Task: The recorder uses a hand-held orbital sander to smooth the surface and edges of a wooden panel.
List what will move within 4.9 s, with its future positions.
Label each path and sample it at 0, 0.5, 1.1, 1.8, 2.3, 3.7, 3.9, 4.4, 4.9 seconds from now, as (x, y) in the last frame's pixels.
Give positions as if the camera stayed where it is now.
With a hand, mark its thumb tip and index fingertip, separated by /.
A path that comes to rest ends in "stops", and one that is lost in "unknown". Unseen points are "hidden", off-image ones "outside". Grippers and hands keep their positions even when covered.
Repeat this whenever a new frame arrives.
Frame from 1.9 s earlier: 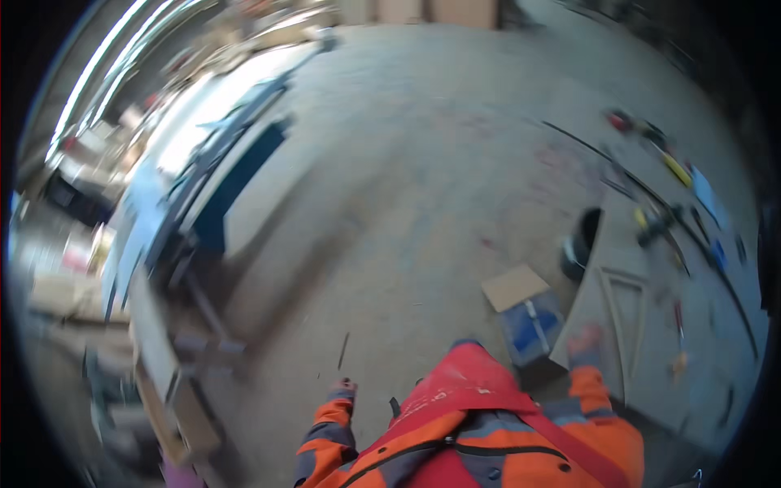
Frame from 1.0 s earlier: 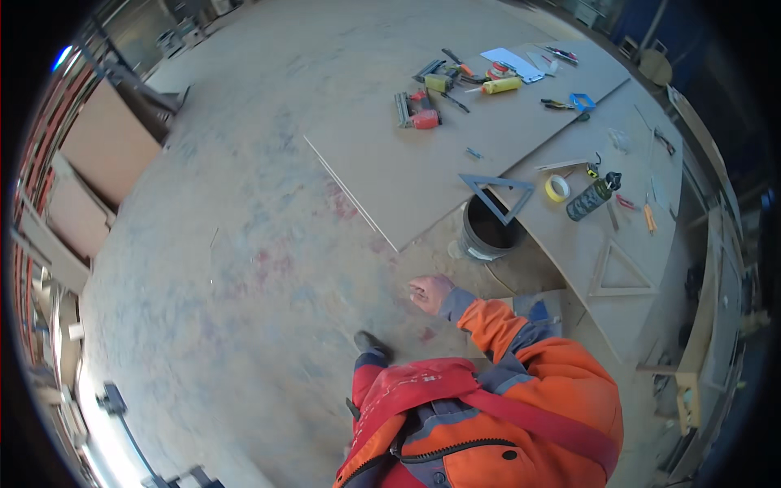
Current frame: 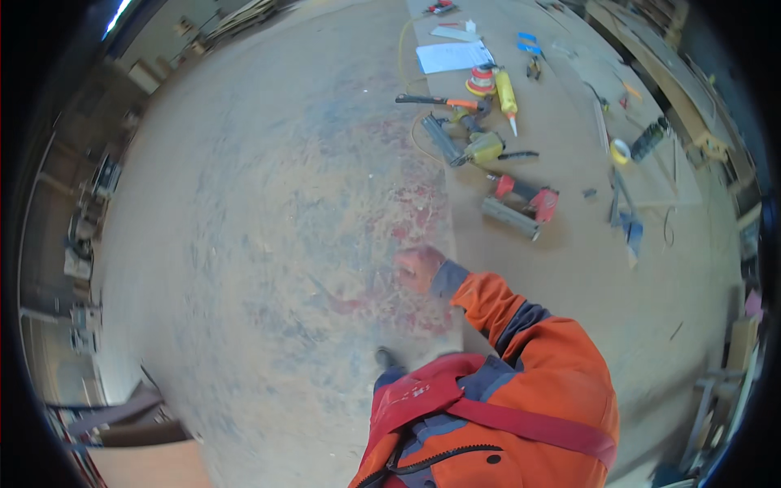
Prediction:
red and yellow orbital sander: (482, 81) (482, 81) (470, 72) (405, 234) (418, 441) (722, 352) (731, 329) (743, 300) (750, 247)
left hand: (348, 441)/(341, 437) (267, 314)/(265, 313) (294, 221)/(292, 220) (349, 206)/(384, 180) (395, 443)/(411, 467) (722, 348)/(716, 350) (734, 319)/(729, 323) unknown
right hand: (403, 273)/(399, 263) (457, 108)/(469, 100) (473, 62)/(479, 65) (422, 257)/(433, 223) (427, 451)/(446, 440) (722, 357)/(730, 353) (730, 334)/(733, 333) (746, 302)/(745, 303) (752, 247)/(751, 249)

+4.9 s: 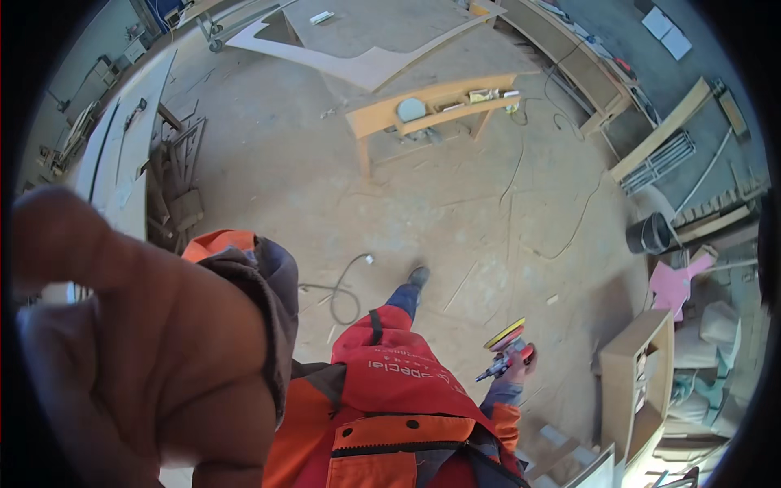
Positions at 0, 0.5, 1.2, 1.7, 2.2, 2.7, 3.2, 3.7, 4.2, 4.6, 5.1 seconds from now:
red and yellow orbital sander: (511, 345) (576, 253) (605, 156) (584, 91) (565, 51) (530, 15) (489, 6) outside outside outside outside
right hand: (512, 353)/(525, 343) (580, 255)/(582, 255) (604, 154)/(609, 156) (595, 117)/(600, 120) (567, 50)/(569, 50) (524, 13)/(525, 12) (489, 7)/(487, 5) outside outside outside outside

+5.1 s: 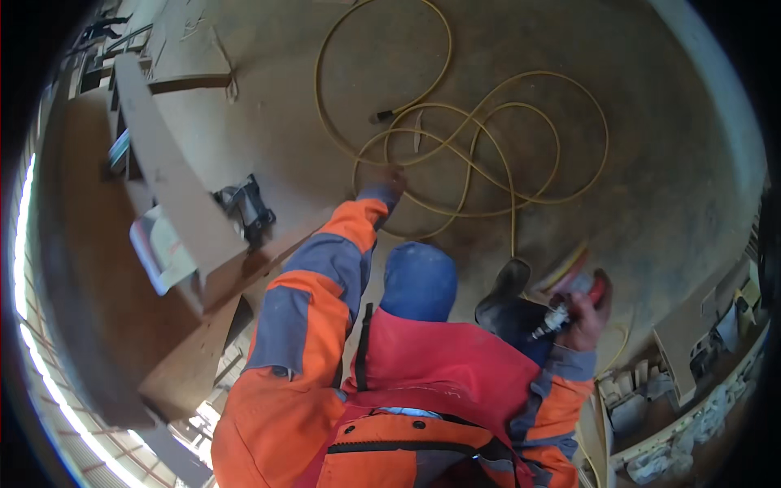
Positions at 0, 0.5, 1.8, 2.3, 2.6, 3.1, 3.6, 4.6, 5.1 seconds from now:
red and yellow orbital sander: (574, 281) (575, 243) hidden outside (115, 459) (110, 397) (145, 400) (133, 391) (133, 391)
yellow air hose: (470, 152) (474, 141) outside outside outside (174, 456) (201, 452) (209, 435) (209, 435)
large cut-out wooden frame panel: (206, 404) (206, 404) (206, 404) (206, 404) (206, 404) (206, 404) (216, 413) (225, 413) (251, 418)
left hand: (413, 180)/(408, 171) (400, 125)/(392, 118) unknown
right hand: (582, 300)/(597, 277) (588, 269)/(604, 237) unknown

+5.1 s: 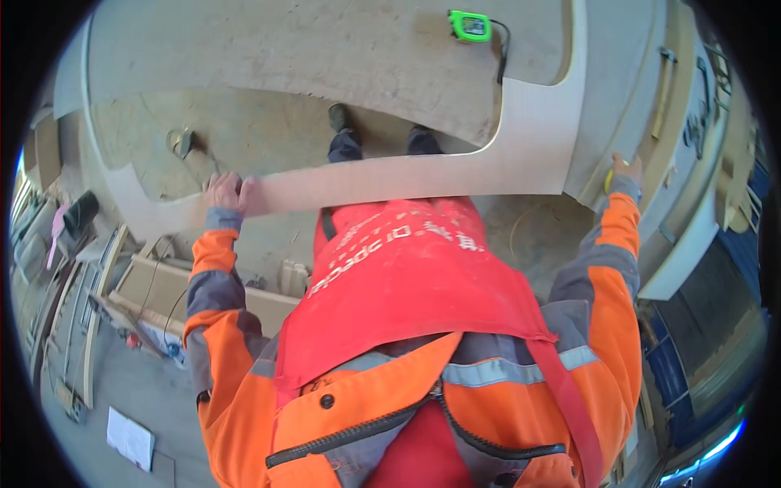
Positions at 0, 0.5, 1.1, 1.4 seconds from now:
large cut-out wooden frame panel: (366, 181) (310, 179) (237, 218) (207, 213)
left hand: (256, 179)/(242, 186) (190, 182)/(169, 181) (104, 168)/(109, 176) (84, 176)/(92, 180)
right hand: (617, 153)/(638, 157) (568, 79)/(595, 89) (594, 105)/(594, 128) (617, 113)/(617, 135)

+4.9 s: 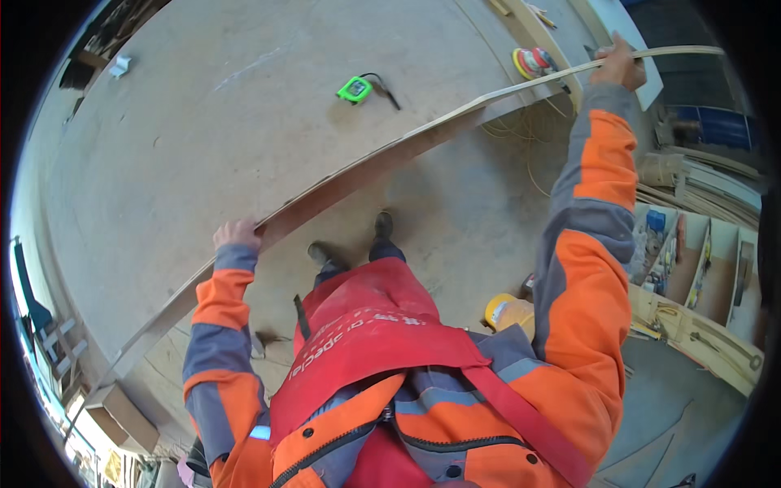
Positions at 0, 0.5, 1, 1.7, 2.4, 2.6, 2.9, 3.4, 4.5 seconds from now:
red and yellow orbital sander: (532, 62) (532, 62) (532, 62) (539, 61) (576, 101) (567, 145) (526, 176) (476, 112) (394, 126)
yellow air hose: (522, 132) (522, 132) (522, 132) (522, 132) (527, 179) (503, 231) (492, 267) (513, 206) (530, 148)
large cut-out wooden frame panel: (348, 181) (398, 150) (425, 126) (398, 155) (385, 153) (368, 158) (351, 162) (322, 181) (319, 191)
left hand: (260, 227)/(254, 226) (277, 207)/(266, 210) (299, 188)/(291, 188) (295, 196)/(286, 196) (303, 185)/(291, 187) (299, 184)/(288, 184) (281, 193)/(277, 179) (229, 233)/(218, 234) (232, 236)/(222, 236)
right hand: (617, 38)/(619, 47) (621, 33)/(624, 42) (633, 38)/(635, 44) (542, 70)/(554, 50) (577, 102)/(587, 104) (570, 146)/(575, 143) (534, 176)/(544, 164) (481, 114)/(504, 89) (398, 130)/(412, 98)

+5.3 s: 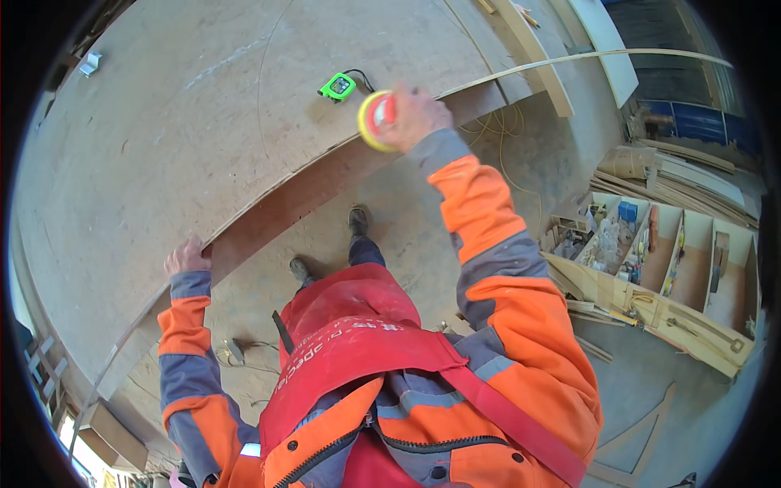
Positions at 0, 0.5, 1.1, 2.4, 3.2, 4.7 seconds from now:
red and yellow orbital sander: (381, 118) (366, 123) (395, 112) (285, 173) (278, 187) (367, 282)
yellow air hose: (500, 132) (501, 134) (502, 132) (459, 156) (456, 182) (404, 233)
large cut-out wooden frame panel: (299, 195) (291, 198) (291, 200) (252, 224) (242, 231) (242, 114)
left hand: (206, 247)/(197, 247) (200, 252)/(197, 247) (200, 253)/(197, 248) (204, 245)/(202, 241) (202, 244)/(199, 241) (179, 241)/(166, 236)
right hand: (390, 123)/(407, 96) (374, 127)/(392, 97) (399, 119)/(415, 93) (293, 182)/(300, 143) (289, 201)/(294, 166) (367, 288)/(380, 277)

